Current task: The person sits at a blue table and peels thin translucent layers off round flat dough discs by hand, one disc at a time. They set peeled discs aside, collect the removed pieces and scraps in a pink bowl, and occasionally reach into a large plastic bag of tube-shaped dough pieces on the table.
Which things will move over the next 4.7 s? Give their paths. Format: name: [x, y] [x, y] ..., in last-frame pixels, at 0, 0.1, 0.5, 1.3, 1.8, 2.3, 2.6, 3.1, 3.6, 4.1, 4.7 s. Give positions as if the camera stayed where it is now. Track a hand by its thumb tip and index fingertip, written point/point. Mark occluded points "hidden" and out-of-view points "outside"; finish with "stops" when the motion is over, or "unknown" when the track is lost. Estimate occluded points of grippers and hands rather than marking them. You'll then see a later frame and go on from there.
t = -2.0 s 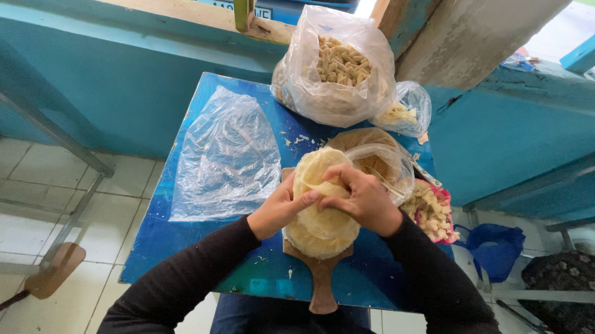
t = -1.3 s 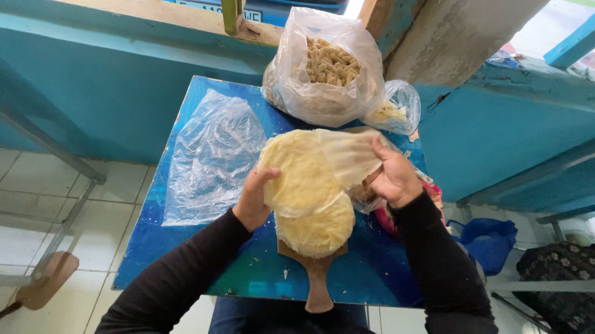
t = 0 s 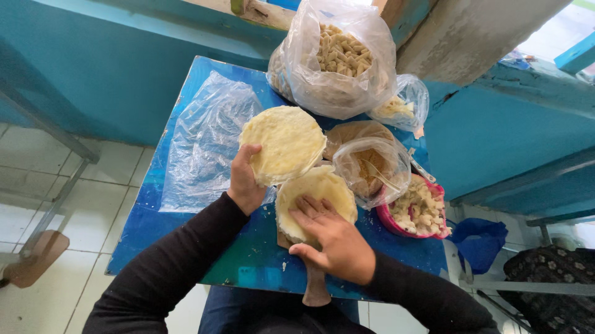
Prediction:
stack of round dough wrappers: [283, 144] [283, 144] [298, 151] [308, 154] [304, 154] [320, 165] [316, 178] [306, 173] [268, 129] [280, 136] [314, 157]
thin translucent dough sheet: [283, 142] [283, 142] [298, 149] [308, 154] [305, 154] [320, 163] [323, 172] [352, 152] [332, 160] [314, 201] [312, 224]
thin translucent dough sheet: hidden hidden hidden hidden hidden hidden hidden hidden [268, 129] [280, 135] [314, 157]
left hand: [257, 145]/[275, 132] [258, 145]/[276, 132] [268, 148]/[292, 140] [291, 163]/[301, 142] [301, 192]/[295, 144] [312, 204]/[311, 161] [313, 207]/[318, 170] [283, 179]/[298, 154] [247, 142]/[258, 126] [260, 149]/[273, 131] [297, 189]/[304, 151]
right hand: [301, 242]/[295, 210] [313, 218]/[310, 195] [326, 171]/[320, 157] [324, 188]/[324, 177] [318, 189]/[316, 178] [325, 178]/[324, 172] [331, 180]/[337, 167] [383, 129]/[368, 128] [337, 180]/[340, 175] [297, 226]/[305, 213] [316, 202]/[317, 187]

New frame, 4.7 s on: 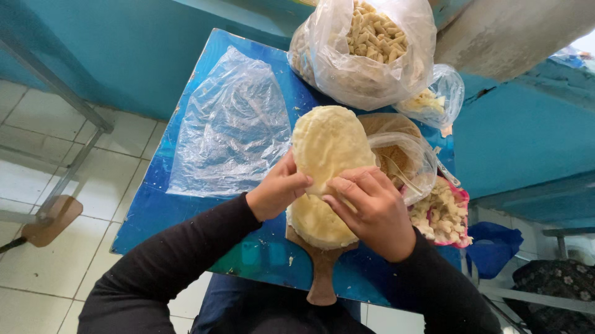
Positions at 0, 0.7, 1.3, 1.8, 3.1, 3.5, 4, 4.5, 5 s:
stack of round dough wrappers: [331, 148] [333, 155] [333, 151] [329, 152] [328, 155] [329, 158] [330, 159] [331, 161] [327, 157]
thin translucent dough sheet: [331, 148] [333, 155] [333, 151] [329, 152] [328, 155] [329, 158] [330, 159] [331, 161] [327, 157]
left hand: [309, 180]/[320, 140] [327, 195]/[332, 152] [321, 190]/[328, 150] [321, 188]/[326, 151] [327, 190]/[324, 148] [327, 191]/[326, 148] [330, 196]/[329, 152] [328, 195]/[325, 150] [325, 184]/[322, 146]
right hand: [329, 197]/[332, 182] [338, 183]/[338, 177] [334, 193]/[336, 182] [336, 193]/[336, 183] [337, 195]/[336, 178] [340, 191]/[340, 176] [341, 190]/[342, 179] [345, 191]/[343, 181] [341, 198]/[344, 189]

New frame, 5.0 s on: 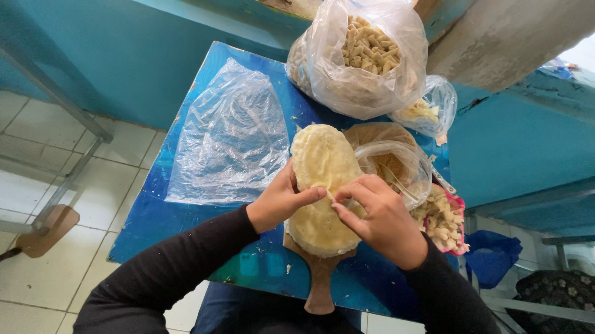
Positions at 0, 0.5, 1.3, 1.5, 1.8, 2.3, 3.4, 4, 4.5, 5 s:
stack of round dough wrappers: [324, 165] [323, 166] [326, 167] [326, 168] [327, 177] [325, 251] [224, 186] [300, 183] [312, 208] [313, 230]
thin translucent dough sheet: [324, 165] [323, 166] [326, 167] [326, 168] [334, 180] [333, 222] [321, 204] [311, 244] stops
thin translucent dough sheet: hidden hidden hidden hidden hidden hidden [226, 184] [304, 181] [323, 195] [338, 196]
left hand: [323, 191]/[319, 155] [321, 189]/[319, 154] [324, 197]/[323, 151] [328, 206]/[324, 150] [326, 217]/[333, 164] [302, 264]/[327, 214] [220, 223]/[212, 176] [301, 220]/[287, 180] [312, 230]/[312, 191] [291, 232]/[299, 205]
right hand: [338, 206]/[341, 197] [341, 205]/[339, 199] [343, 204]/[342, 197] [338, 197]/[339, 193] [353, 173]/[355, 171] [341, 215]/[338, 210] [315, 233]/[306, 215] [310, 232]/[317, 207] [325, 207]/[331, 190] [341, 177]/[339, 180]

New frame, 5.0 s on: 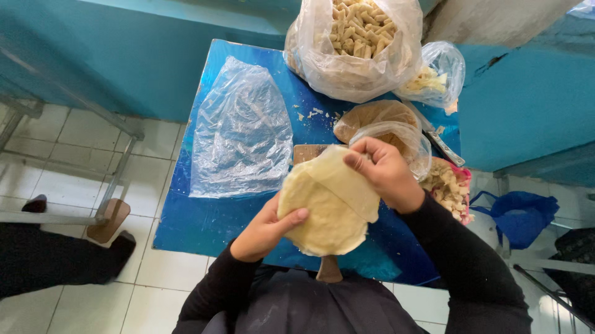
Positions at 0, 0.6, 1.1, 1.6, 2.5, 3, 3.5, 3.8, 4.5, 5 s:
stack of round dough wrappers: [324, 210] [253, 217] [242, 184] [288, 172] [324, 172] [325, 173] [326, 172] [325, 170] [325, 174] [331, 175]
thin translucent dough sheet: [342, 178] [372, 110] [329, 186] [333, 225] stops
thin translucent dough sheet: hidden [253, 217] [242, 184] [287, 172] [324, 172] [325, 173] [326, 172] [325, 170] [325, 175] [331, 176]
left hand: [303, 213]/[311, 187] [222, 221]/[236, 194] [221, 195]/[227, 175] [274, 185]/[276, 166] [322, 204]/[313, 163] [325, 211]/[318, 166] [323, 212]/[315, 164] [325, 207]/[314, 164] [323, 209]/[322, 169] [324, 215]/[330, 179]
right hand: [346, 158]/[346, 161] [351, 135]/[360, 126] [324, 215]/[322, 207] [324, 225]/[325, 213] [335, 210]/[339, 195] [344, 200]/[344, 194] [336, 211]/[337, 199] [334, 207]/[335, 194] [343, 193]/[344, 187] [341, 205]/[340, 188]

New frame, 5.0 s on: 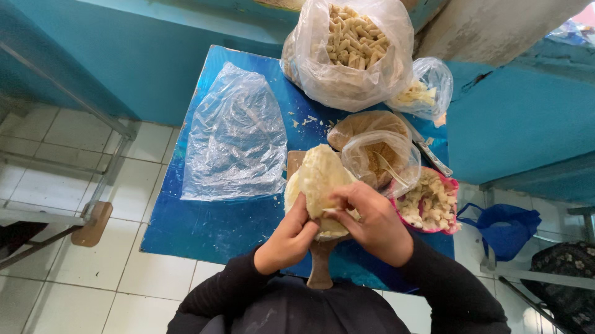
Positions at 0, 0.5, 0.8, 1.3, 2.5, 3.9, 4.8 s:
stack of round dough wrappers: [324, 182] [321, 197] [321, 207] [264, 203] [305, 186] [321, 191] [325, 238]
thin translucent dough sheet: [324, 182] [323, 190] [342, 204] [367, 166] [348, 182] stops
thin translucent dough sheet: hidden hidden hidden [264, 203] [305, 186] [321, 191] [340, 207]
left hand: [315, 221]/[322, 185] [325, 215]/[321, 184] [304, 217]/[311, 190] [241, 219]/[248, 190] [289, 211]/[292, 179] [323, 228]/[319, 182] [300, 254]/[316, 209]
right hand: [332, 212]/[332, 195] [345, 198]/[339, 190] [369, 180]/[352, 181] [411, 144]/[394, 141] [319, 230]/[318, 219] [335, 211]/[334, 206] [355, 171]/[348, 178]

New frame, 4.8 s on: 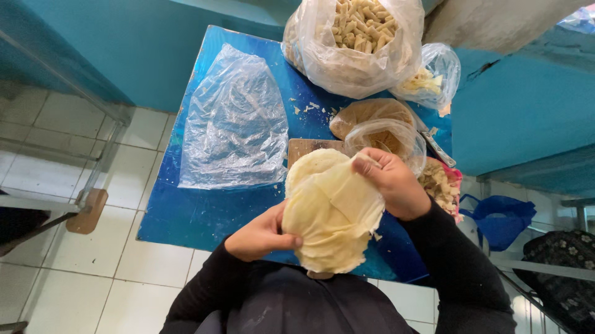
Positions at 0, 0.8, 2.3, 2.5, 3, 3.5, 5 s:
stack of round dough wrappers: [325, 227] [243, 183] [314, 173] [317, 173] [319, 175] [327, 191] [249, 191]
thin translucent dough sheet: [341, 197] [372, 140] hidden hidden hidden hidden hidden
thin translucent dough sheet: hidden [243, 183] [314, 173] [317, 173] [319, 175] [330, 177] [329, 180]
left hand: [300, 243]/[316, 199] [238, 222]/[230, 187] [303, 212]/[298, 166] [305, 214]/[303, 164] [309, 214]/[305, 164] [320, 209]/[320, 173] [224, 200]/[231, 173]
right hand: [357, 161]/[350, 168] [391, 125]/[389, 127] [322, 211]/[321, 198] [322, 212]/[323, 199] [331, 215]/[330, 206] [344, 176]/[343, 173] [316, 215]/[313, 199]

